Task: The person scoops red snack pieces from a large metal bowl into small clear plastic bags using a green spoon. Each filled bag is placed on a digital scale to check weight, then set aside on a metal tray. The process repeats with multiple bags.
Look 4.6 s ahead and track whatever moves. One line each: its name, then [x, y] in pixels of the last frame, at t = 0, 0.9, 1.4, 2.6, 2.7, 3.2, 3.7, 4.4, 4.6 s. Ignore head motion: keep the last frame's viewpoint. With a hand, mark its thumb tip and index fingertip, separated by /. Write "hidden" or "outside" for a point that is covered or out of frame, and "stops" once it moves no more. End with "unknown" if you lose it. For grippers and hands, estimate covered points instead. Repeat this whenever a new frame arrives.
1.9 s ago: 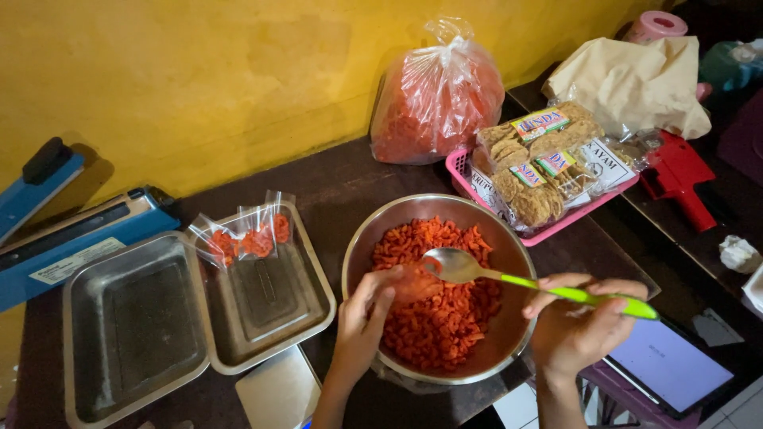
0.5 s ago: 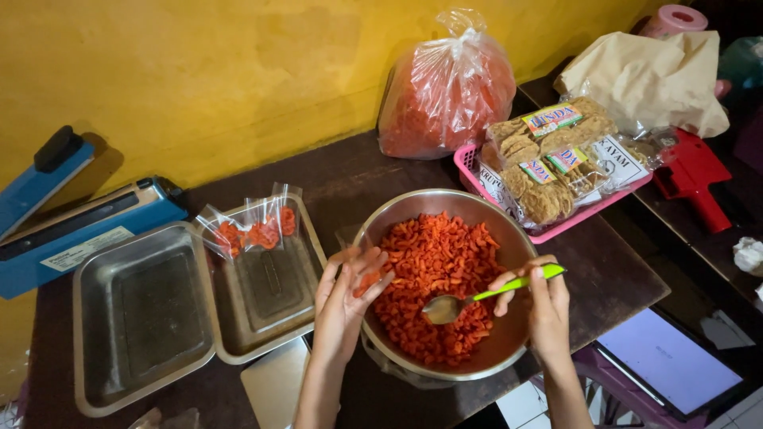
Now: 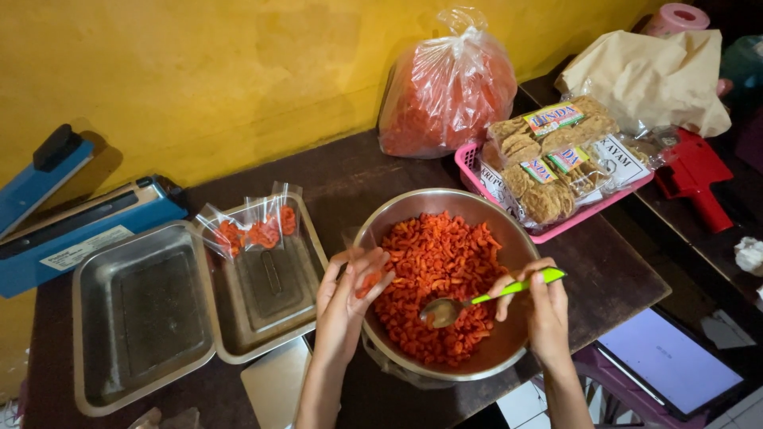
green-handled metal spoon: [490, 296] [530, 289] [505, 294] [505, 301] [513, 300] [502, 293] [553, 293] [496, 300] [537, 301]
small clear plastic bag of red snacks: [366, 274] [386, 270] [407, 281] [410, 279] [411, 277] [413, 277] [413, 278] [408, 281] [399, 271]
left hand: [353, 268]/[363, 253] [374, 274]/[384, 265] [395, 282]/[405, 268] [393, 280]/[405, 266] [394, 279]/[406, 267] [396, 279]/[406, 266] [395, 280]/[406, 266] [393, 280]/[403, 267] [384, 278]/[394, 265]
right hand: [534, 274]/[523, 281] [620, 279]/[599, 287] [594, 337]/[574, 328] [549, 284]/[534, 291] [561, 278]/[547, 283] [547, 270]/[536, 276] [665, 297]/[634, 296] [580, 365]/[557, 339] [648, 373]/[626, 352]

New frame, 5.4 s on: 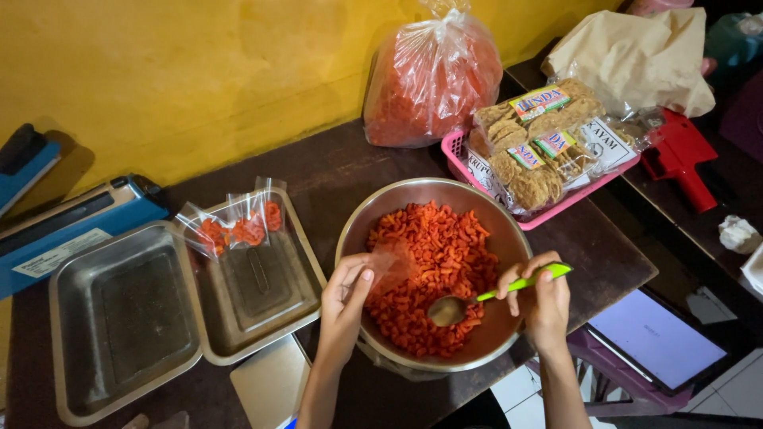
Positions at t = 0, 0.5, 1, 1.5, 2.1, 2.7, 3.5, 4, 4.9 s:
green-handled metal spoon: [497, 293] [498, 292] [509, 297] [509, 272] [516, 299] [498, 286] [496, 290] [490, 290] [526, 277]
small clear plastic bag of red snacks: [386, 266] [389, 267] [389, 267] [401, 272] [399, 271] [399, 272] stops
right hand: [545, 270]/[528, 277] [547, 253]/[530, 267] [566, 249]/[545, 262] [609, 304]/[585, 296] [570, 297]/[552, 291] [547, 272]/[534, 273] [537, 271]/[526, 274] [532, 271]/[521, 277] [640, 318]/[612, 301]

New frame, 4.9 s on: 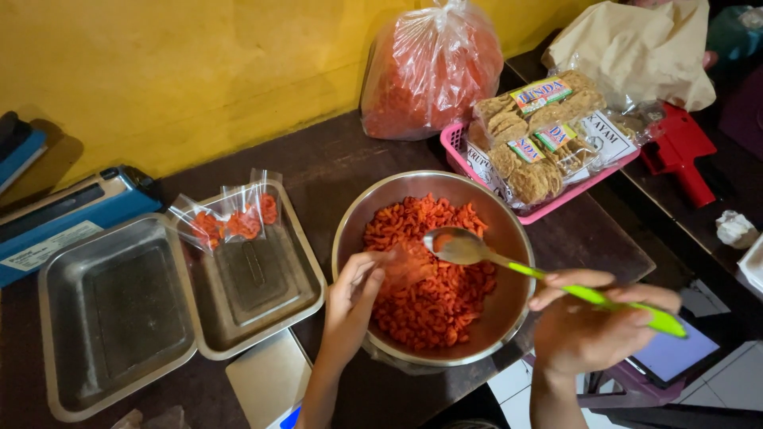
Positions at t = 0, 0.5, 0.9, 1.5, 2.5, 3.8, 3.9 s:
green-handled metal spoon: [528, 271] [532, 292] [490, 269] [496, 272] [537, 281] [493, 273] [491, 274]
right hand: [644, 313]/[616, 296] [610, 329]/[588, 315] [531, 267]/[518, 265] [549, 246]/[540, 253] [646, 350]/[623, 330] [538, 239]/[531, 249] [534, 239]/[526, 249]

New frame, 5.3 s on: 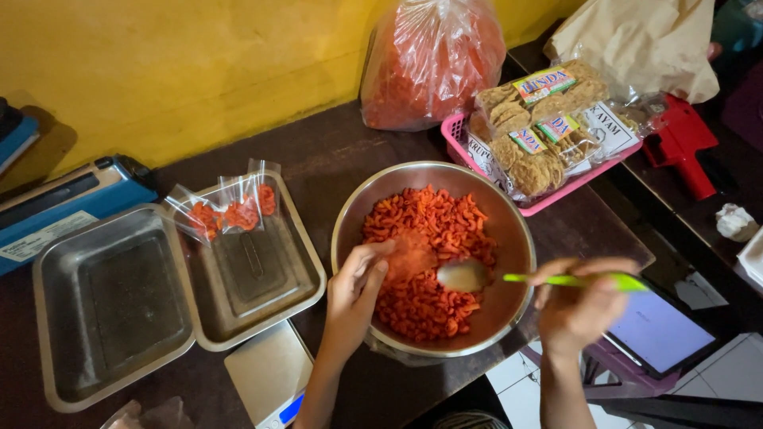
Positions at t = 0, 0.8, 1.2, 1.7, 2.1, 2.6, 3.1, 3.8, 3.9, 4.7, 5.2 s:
green-handled metal spoon: [526, 279] [521, 278] [534, 253] [525, 266] [490, 292] [516, 283] [503, 268] [492, 280] [504, 280] [513, 281] [540, 275]
right hand: [609, 275]/[579, 274] [591, 241]/[567, 252] [648, 285]/[619, 272] [626, 310]/[602, 301] [533, 273]/[518, 275] [585, 244]/[561, 253] [573, 299]/[572, 301] [530, 270]/[514, 272] [546, 263]/[533, 266] [559, 245]/[547, 258] [614, 235]/[587, 245]

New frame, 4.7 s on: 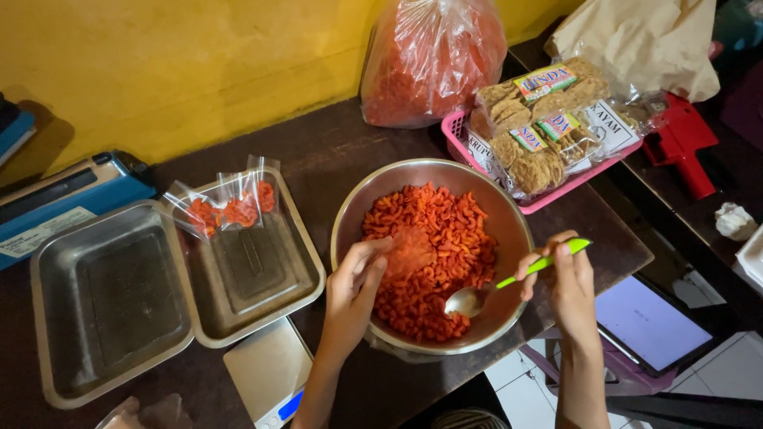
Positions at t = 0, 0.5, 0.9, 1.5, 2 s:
green-handled metal spoon: [514, 279] [541, 272] [517, 258] [524, 285] [517, 285]
right hand: [560, 243]/[549, 256] [615, 233]/[589, 243] [629, 291]/[601, 279] [571, 266]/[556, 269] [571, 247]/[550, 259]

